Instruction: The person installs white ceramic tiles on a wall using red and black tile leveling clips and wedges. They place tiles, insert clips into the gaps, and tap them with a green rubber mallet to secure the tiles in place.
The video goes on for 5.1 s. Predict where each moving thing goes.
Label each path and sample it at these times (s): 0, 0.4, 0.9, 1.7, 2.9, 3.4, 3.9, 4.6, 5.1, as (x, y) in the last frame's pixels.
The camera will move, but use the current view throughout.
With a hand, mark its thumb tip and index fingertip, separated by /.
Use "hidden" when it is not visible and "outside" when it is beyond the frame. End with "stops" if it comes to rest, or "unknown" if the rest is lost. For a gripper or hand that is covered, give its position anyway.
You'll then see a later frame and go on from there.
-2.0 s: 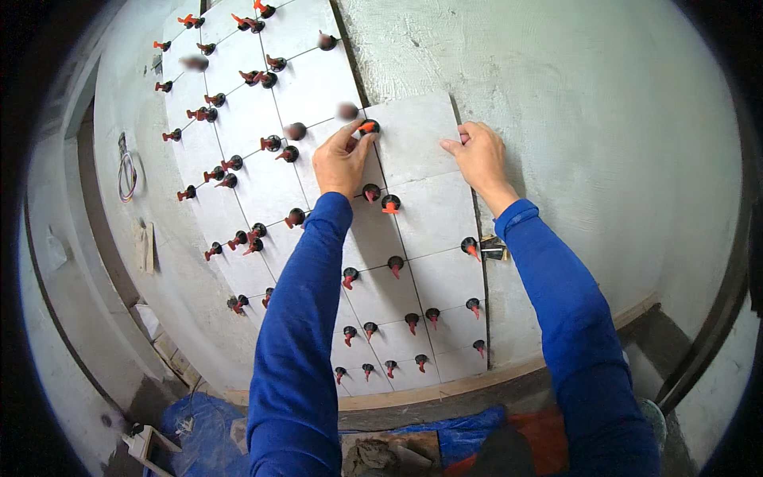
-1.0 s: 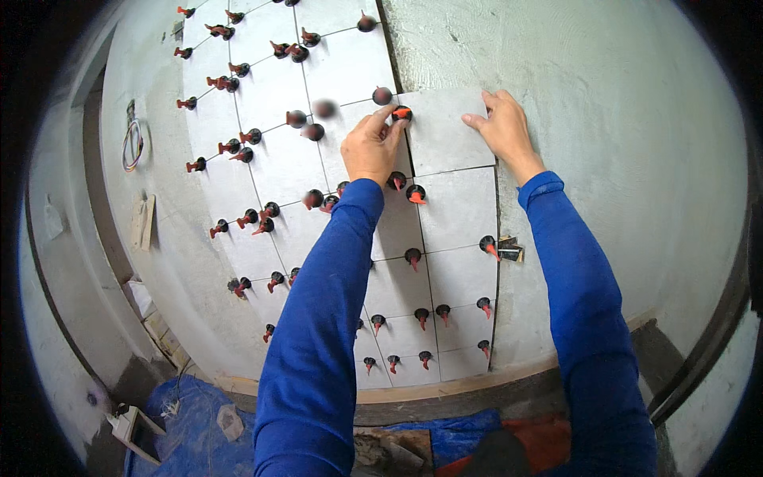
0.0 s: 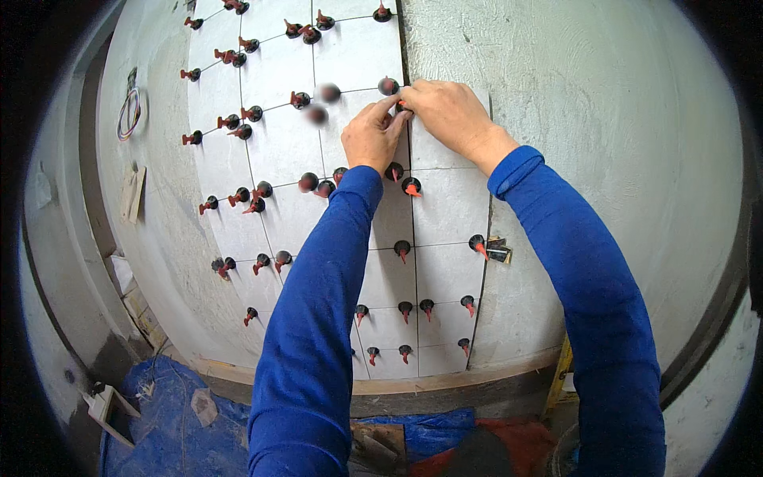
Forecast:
right hand: (411, 105)/(408, 97) (417, 103)/(411, 97) (416, 102)/(414, 96) (405, 101)/(406, 96) (408, 100)/(409, 95) (409, 99)/(411, 98) (405, 101)/(407, 95) (399, 107)/(406, 102) (396, 109)/(404, 104)

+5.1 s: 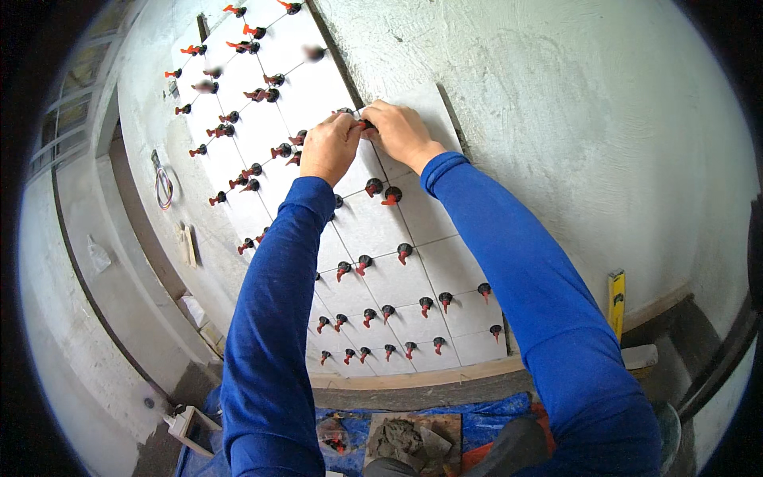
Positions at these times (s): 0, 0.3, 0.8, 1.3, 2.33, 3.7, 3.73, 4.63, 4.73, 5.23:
left hand: (359, 126)/(352, 129) (359, 127)/(352, 130) (361, 126)/(353, 128) (370, 147)/(352, 158) (388, 167)/(358, 155) (370, 168)/(360, 163) (366, 165)/(358, 160) (358, 100)/(348, 99) (358, 99)/(348, 99) (366, 103)/(355, 101)
right hand: (364, 129)/(369, 122) (365, 130)/(367, 121) (366, 127)/(367, 121) (439, 105)/(452, 81) (462, 150)/(457, 107) (448, 86)/(458, 68) (456, 86)/(466, 69) (469, 92)/(473, 84) (473, 93)/(478, 86) (451, 123)/(461, 92)

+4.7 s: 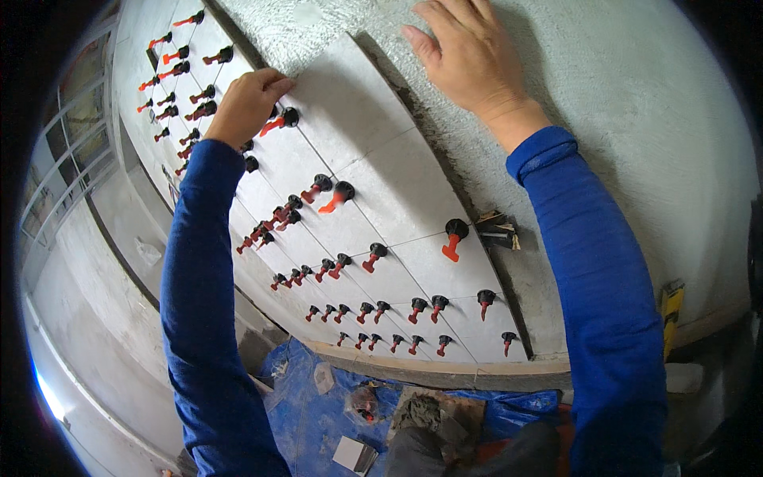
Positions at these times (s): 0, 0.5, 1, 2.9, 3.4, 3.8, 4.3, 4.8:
red and black tile leveling clip: hidden hidden hidden hidden (376, 415) (367, 422) (354, 383) (319, 242)
left hand: (287, 82)/(284, 83) (302, 81)/(297, 80) (304, 78)/(300, 79) (383, 451)/(382, 454) (380, 418)/(380, 415) (368, 422)/(364, 423) (348, 384)/(347, 377) (311, 244)/(314, 227)
right hand: (412, 27)/(422, 14) (401, 79)/(400, 31) (425, 107)/(404, 45) unknown

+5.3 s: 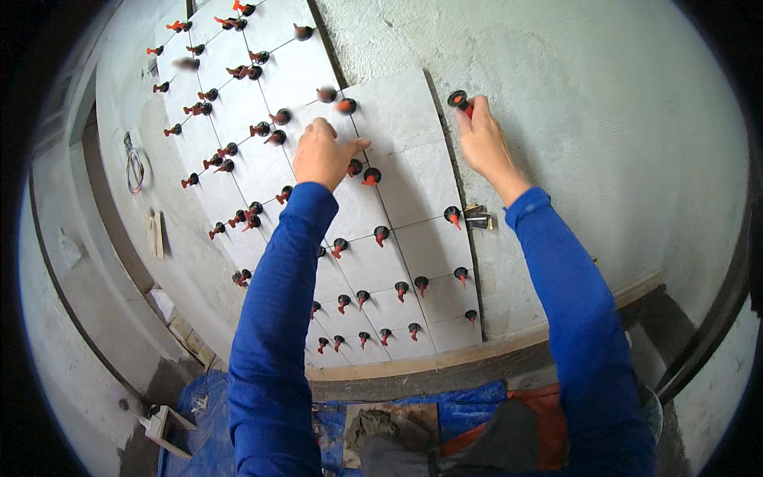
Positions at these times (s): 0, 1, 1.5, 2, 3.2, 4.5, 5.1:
red and black tile leveling clip: (346, 106) (345, 106) (334, 120) (336, 119) (344, 106) stops
red and black tile leveling clip: (460, 101) (414, 107) (345, 114) (347, 111) (379, 99) (407, 86) (464, 117)
left hand: (364, 142)/(327, 133) (355, 109)/(336, 119) (353, 114)/(341, 115) (350, 112)/(340, 115) (354, 114)/(342, 112) (358, 114)/(349, 96) (371, 133)/(337, 117)
right hand: (458, 112)/(468, 110) (389, 109)/(415, 103) (343, 99)/(332, 93) (346, 100)/(334, 93) (359, 106)/(364, 101) (387, 105)/(411, 94) (441, 135)/(462, 130)

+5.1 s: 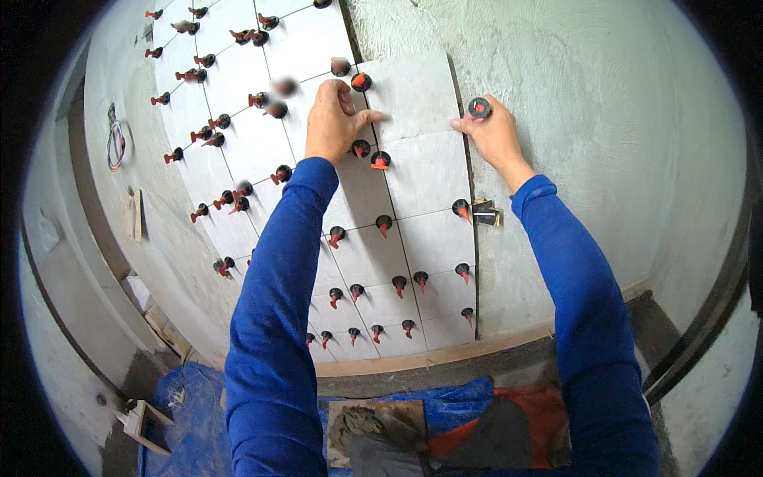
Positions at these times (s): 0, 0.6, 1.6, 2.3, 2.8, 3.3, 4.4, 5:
red and black tile leveling clip: (479, 109) (482, 117) (446, 142) (420, 129) (408, 129) (399, 140) stops
left hand: (380, 114)/(345, 95) (387, 131)/(353, 99) (394, 120)/(353, 88) (395, 116)/(357, 80) (397, 113)/(357, 80) (397, 113)/(358, 79) (398, 114)/(360, 85) (374, 112)/(349, 96)
right hand: (454, 125)/(475, 121) (450, 123)/(475, 123) (419, 152)/(461, 152) (407, 111)/(419, 130) (412, 130)/(418, 122) (413, 139)/(410, 135) (401, 141)/(405, 135) (404, 136)/(408, 135)

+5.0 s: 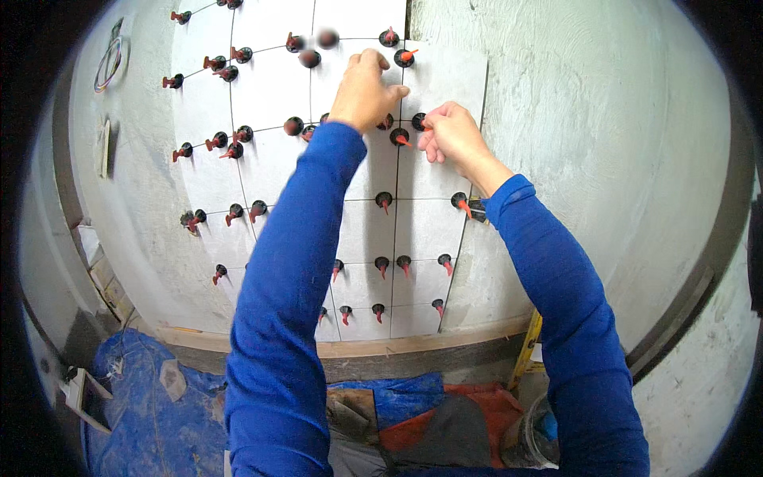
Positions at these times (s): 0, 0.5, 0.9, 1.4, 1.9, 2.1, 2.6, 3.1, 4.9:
left hand: (403, 90)/(383, 68) (405, 127)/(405, 112) (403, 117)/(401, 104) (415, 131)/(430, 123) (419, 123)/(439, 110) (418, 120)/(438, 107) (413, 123)/(434, 110) (417, 131)/(441, 116) (434, 79)/(389, 80)
right hand: (426, 120)/(427, 121) (428, 123)/(429, 126) (423, 121)/(423, 123) (424, 117)/(423, 119) (429, 124)/(430, 118) (429, 131)/(427, 121) (429, 129)/(425, 122) (438, 114)/(444, 111) (433, 128)/(437, 125)

